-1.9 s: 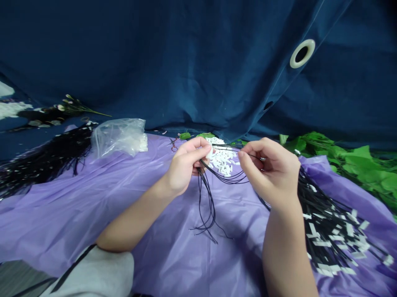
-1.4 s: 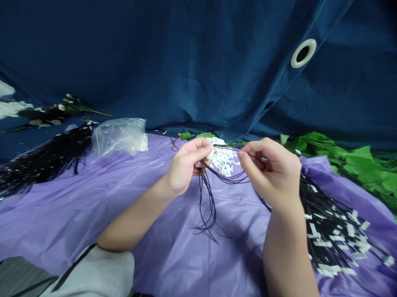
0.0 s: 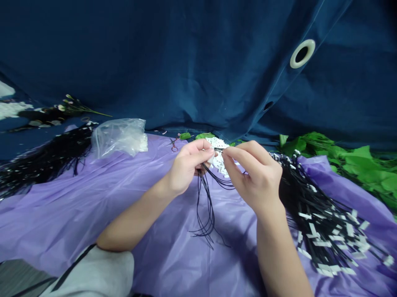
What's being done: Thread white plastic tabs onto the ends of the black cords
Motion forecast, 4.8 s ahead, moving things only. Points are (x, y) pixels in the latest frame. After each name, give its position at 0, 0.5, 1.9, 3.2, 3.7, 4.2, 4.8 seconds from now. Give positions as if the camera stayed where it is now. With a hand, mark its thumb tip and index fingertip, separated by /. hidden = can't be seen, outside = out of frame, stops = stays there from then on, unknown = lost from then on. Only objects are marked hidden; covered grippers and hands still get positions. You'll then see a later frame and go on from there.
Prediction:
bundle of black cords: (208, 172) (206, 161) (212, 167) (212, 168) (211, 172) (211, 172) (202, 152)
left hand: (219, 150)/(208, 158) (209, 140)/(201, 149) (218, 147)/(209, 155) (219, 150)/(212, 157) (221, 151)/(213, 158) (220, 152)/(211, 160) (201, 132)/(199, 140)
right hand: (229, 156)/(225, 157) (228, 161)/(220, 161) (249, 157)/(246, 157) (244, 157)/(241, 154) (228, 155)/(227, 154) (227, 155)/(225, 156) (225, 165)/(220, 164)

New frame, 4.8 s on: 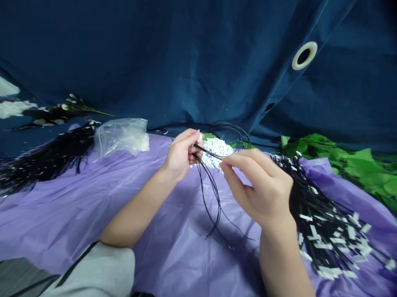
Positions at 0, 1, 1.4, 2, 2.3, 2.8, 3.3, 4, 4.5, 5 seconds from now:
bundle of black cords: (203, 152) (202, 150) (200, 148) (209, 163) stops
left hand: (203, 132)/(201, 140) (201, 130)/(198, 138) (198, 132)/(195, 136) (214, 141)/(207, 152) (214, 142)/(206, 153) (214, 142)/(206, 153) (219, 143)/(212, 153) (219, 144)/(212, 152) (217, 144)/(211, 153) (213, 142)/(207, 151)
right hand: (226, 165)/(222, 164) (210, 168)/(212, 166) (312, 196)/(302, 201) (251, 160)/(247, 150) (240, 159)/(241, 160) (241, 162)/(242, 165) (246, 157)/(241, 158) (229, 160)/(227, 159) (224, 159)/(220, 161) (224, 157)/(220, 156)

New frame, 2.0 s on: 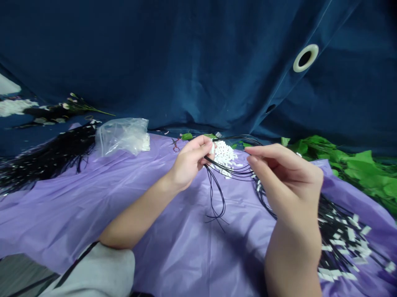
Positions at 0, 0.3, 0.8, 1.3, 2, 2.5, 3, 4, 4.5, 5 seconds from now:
bundle of black cords: (212, 163) (211, 165) (210, 165) (212, 166) (211, 167) (211, 167) (211, 164) (210, 156) (210, 157) (207, 154)
left hand: (216, 142)/(209, 152) (217, 142)/(208, 154) (217, 142)/(208, 154) (221, 144)/(214, 154) (221, 144)/(214, 153) (220, 145)/(213, 154) (215, 143)/(209, 152) (208, 139)/(204, 146) (208, 139)/(204, 146) (204, 136)/(201, 142)
right hand: (253, 162)/(249, 151) (243, 160)/(243, 161) (243, 163)/(244, 166) (248, 158)/(244, 159) (231, 161)/(229, 159) (226, 160)/(221, 162) (226, 158)/(222, 157) (221, 168)/(217, 173) (225, 169)/(220, 173) (231, 178)/(227, 178)

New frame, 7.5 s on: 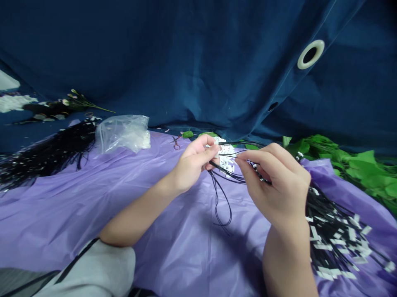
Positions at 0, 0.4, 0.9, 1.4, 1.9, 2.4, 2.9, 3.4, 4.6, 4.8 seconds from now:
bundle of black cords: (215, 166) (215, 167) (214, 167) (211, 159) (209, 149) (210, 152) stops
left hand: (226, 143)/(215, 150) (226, 145)/(215, 150) (226, 147)/(213, 152) (214, 139)/(207, 146) (204, 131)/(202, 138) (204, 126)/(202, 137) (201, 123)/(197, 138) stops
right hand: (245, 160)/(239, 162) (231, 162)/(227, 156) (228, 161)/(222, 161) (231, 157)/(229, 147) (222, 172)/(219, 176) (212, 184)/(208, 182) (210, 181)/(203, 178) (210, 175)/(203, 170) (204, 175)/(201, 170) (203, 176)/(202, 168)

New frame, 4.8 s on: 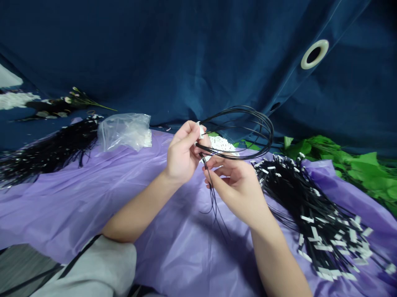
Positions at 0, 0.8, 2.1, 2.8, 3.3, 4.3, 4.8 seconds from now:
bundle of black cords: (210, 151) (212, 152) (212, 152) (209, 154) (212, 160) (175, 122) (182, 125)
left hand: (202, 121)/(199, 135) (206, 126)/(203, 137) (207, 125)/(201, 138) (203, 123)/(197, 133) (212, 126)/(201, 137) (174, 107)/(169, 114) (178, 116)/(176, 120)
right hand: (205, 174)/(204, 167) (205, 177)/(207, 169) (212, 170)/(206, 160) (202, 157)/(198, 156) (205, 161)/(208, 170) (296, 190)/(286, 199) (334, 164)/(366, 165)

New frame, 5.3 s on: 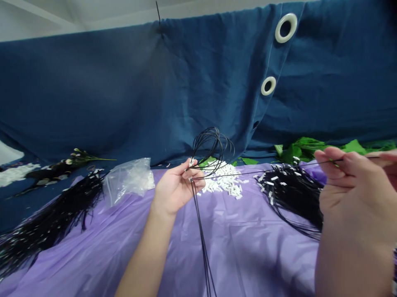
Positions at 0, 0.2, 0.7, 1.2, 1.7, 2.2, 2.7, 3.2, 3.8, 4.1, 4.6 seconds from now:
bundle of black cords: (198, 170) (203, 172) (220, 184) (226, 191) (226, 192) (225, 190) (223, 190) (219, 180) (216, 179) (213, 177) (221, 183)
left hand: (192, 160)/(192, 165) (195, 160)/(196, 166) (214, 165)/(210, 174) (226, 172)/(222, 183) (226, 171)/(222, 181) (225, 171)/(222, 181) (227, 174)/(222, 183) (216, 164)/(211, 172) (213, 165)/(209, 172) (208, 161)/(205, 169) (218, 167)/(215, 175)
right hand: (348, 151)/(384, 152) (344, 146)/(364, 137) (266, 186)/(264, 183) (244, 186)/(234, 189) (244, 184)/(235, 186) (232, 186)/(231, 187) (229, 185)/(230, 190) (238, 198)/(237, 196) (242, 197)/(239, 194) (332, 207)/(327, 223) (291, 164)/(288, 152)

